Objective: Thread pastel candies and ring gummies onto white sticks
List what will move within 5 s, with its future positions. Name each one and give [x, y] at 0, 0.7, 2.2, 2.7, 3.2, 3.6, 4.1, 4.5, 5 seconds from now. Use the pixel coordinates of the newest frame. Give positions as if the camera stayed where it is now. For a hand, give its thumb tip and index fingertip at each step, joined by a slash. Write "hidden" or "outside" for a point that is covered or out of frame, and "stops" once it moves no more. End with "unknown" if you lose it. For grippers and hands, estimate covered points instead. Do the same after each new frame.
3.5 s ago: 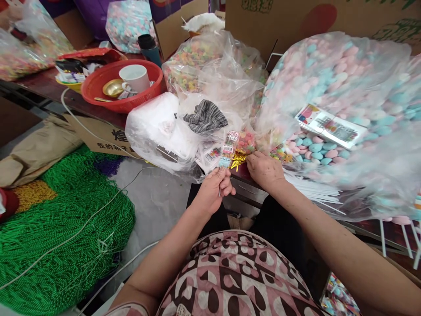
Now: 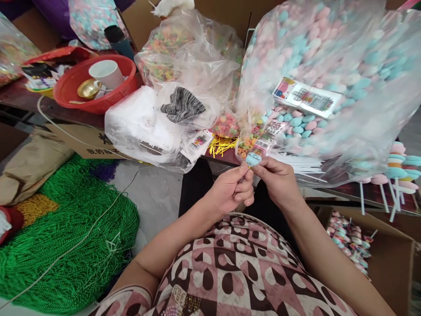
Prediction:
wrapped pastel candy skewer: [261, 147] [247, 147] [296, 163] [397, 239] [377, 234] hidden hidden hidden hidden
clear printed candy sleeve: hidden hidden hidden hidden hidden hidden hidden [201, 139] [210, 133]
left hand: [249, 160]/[249, 179] [251, 155]/[256, 155] unknown
right hand: [251, 166]/[251, 168] [252, 168]/[252, 174] [304, 181]/[294, 183] [374, 247]/[366, 242] [364, 228]/[360, 227] [370, 219]/[362, 225] [282, 159]/[279, 150] [266, 173]/[261, 169] [259, 169]/[252, 165]

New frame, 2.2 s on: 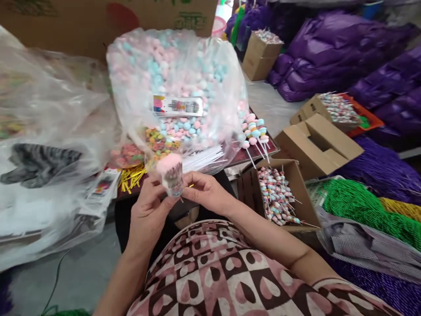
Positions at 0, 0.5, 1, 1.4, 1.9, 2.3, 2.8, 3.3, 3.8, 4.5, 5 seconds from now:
wrapped pastel candy skewer: [172, 176] [275, 178] [274, 177] hidden hidden hidden hidden hidden hidden hidden hidden
clear printed candy sleeve: hidden hidden hidden hidden hidden [106, 187] [101, 181] [175, 189] [186, 186] [194, 179] [185, 175]
right hand: [180, 190]/[186, 190] [268, 191]/[268, 189] [267, 178]/[268, 178] [251, 178]/[252, 184] [174, 173]/[173, 164] [167, 193]/[168, 188] [160, 192]/[162, 188] [178, 180]/[187, 185] [192, 179]/[197, 183] [222, 157]/[218, 158] [258, 145]/[258, 148]

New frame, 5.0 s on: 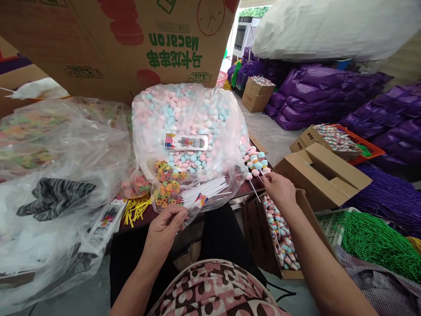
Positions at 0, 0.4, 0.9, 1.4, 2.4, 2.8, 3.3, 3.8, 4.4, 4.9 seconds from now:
pastel candy and gummy skewer: [261, 164] [259, 164] [229, 196] [222, 204] [230, 190] [190, 186] [186, 187] [209, 190] [216, 208] [210, 220]
clear printed candy sleeve: [192, 210] [186, 208] [181, 217] [180, 219] [182, 220] [185, 223] [186, 223] [177, 221] [177, 224] [180, 229]
left hand: [186, 212]/[186, 214] [179, 210]/[179, 212] [170, 220]/[174, 223] [171, 221]/[173, 223] [174, 222]/[177, 223] [179, 224]/[182, 223] [179, 224]/[181, 224] [167, 222]/[171, 223] [168, 225]/[171, 227] [173, 229]/[176, 230]
right hand: [262, 177]/[263, 179] [265, 178]/[264, 177] [247, 205]/[244, 201] [246, 209]/[243, 206] [239, 205]/[239, 203] [206, 209]/[206, 210] [204, 212]/[204, 215] [224, 210]/[222, 213] [241, 215]/[241, 213] [234, 222]/[239, 217]

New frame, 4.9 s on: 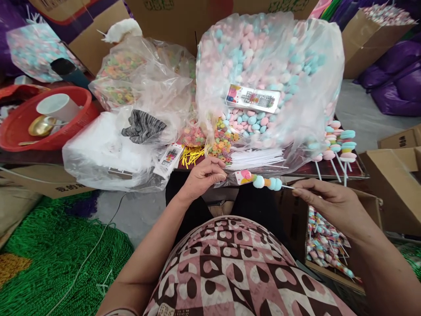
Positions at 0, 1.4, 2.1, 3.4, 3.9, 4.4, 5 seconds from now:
pastel candy and gummy skewer: [259, 182] [243, 170] [227, 158] [215, 156] [211, 164] [210, 161] [218, 158]
clear printed candy sleeve: [231, 178] [216, 160] [204, 136] [194, 134] [186, 142] [192, 144] [200, 136]
left hand: [225, 176]/[226, 178] [180, 126]/[213, 125] [223, 137]/[225, 137] [219, 142]/[218, 138] [192, 134]/[203, 130] [211, 144]/[215, 152] [224, 154]/[228, 154]
right hand: [293, 191]/[294, 190] [261, 186]/[259, 188] [247, 178]/[242, 184] [235, 181]/[232, 178] [234, 181]/[229, 185] [228, 180]/[224, 187] [231, 180]/[229, 179]

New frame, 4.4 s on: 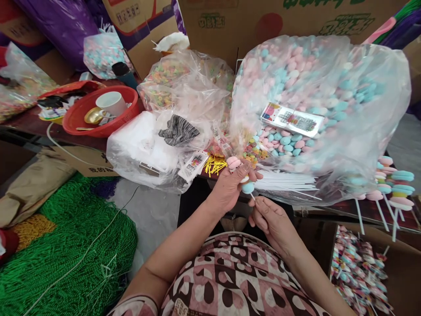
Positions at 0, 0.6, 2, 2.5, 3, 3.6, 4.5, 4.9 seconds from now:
pastel candy and gummy skewer: [241, 176] [249, 174] [245, 178] [245, 179] [245, 176] [243, 174] [240, 173] [251, 163]
clear printed candy sleeve: [229, 156] [236, 149] [231, 158] [233, 160] [235, 161] [237, 165] [240, 173] [251, 164]
left hand: [250, 161]/[250, 168] [261, 173]/[262, 173] [242, 161]/[247, 160] [248, 165]/[246, 167] [258, 174]/[256, 176] [248, 167]/[252, 168] [256, 175]/[258, 176] [263, 183]/[266, 182]
right hand: [257, 199]/[249, 204] [259, 200]/[255, 197] [263, 200]/[254, 201] [263, 199]/[257, 201] [260, 200]/[255, 200] [259, 203]/[250, 202] [257, 199]/[251, 208] [264, 199]/[256, 202]

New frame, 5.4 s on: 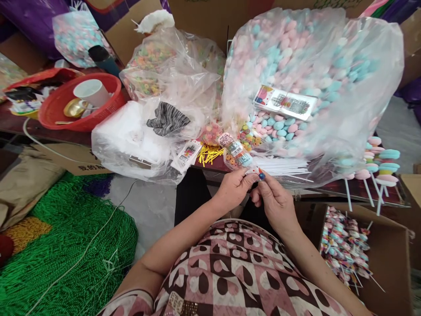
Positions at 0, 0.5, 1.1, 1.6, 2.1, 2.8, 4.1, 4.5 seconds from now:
pastel candy and gummy skewer: [239, 154] [237, 152] [272, 173] [259, 169] [181, 142] [179, 143] [183, 144] [192, 142]
clear printed candy sleeve: [238, 154] [236, 150] [275, 169] [262, 166] [181, 140] [179, 141] [182, 142] [192, 140]
left hand: [259, 175]/[257, 182] [255, 167]/[259, 159] [273, 191]/[259, 201] [257, 185]/[254, 195] [188, 156]/[193, 165] [185, 154]/[192, 162] [189, 154]/[195, 162] [199, 154]/[204, 162]
right hand: [259, 182]/[253, 170] [251, 185]/[244, 183] [270, 174]/[264, 160] [253, 176]/[255, 161] [215, 155]/[212, 154] [219, 154]/[218, 153] [219, 146]/[218, 146] [227, 139]/[230, 137]

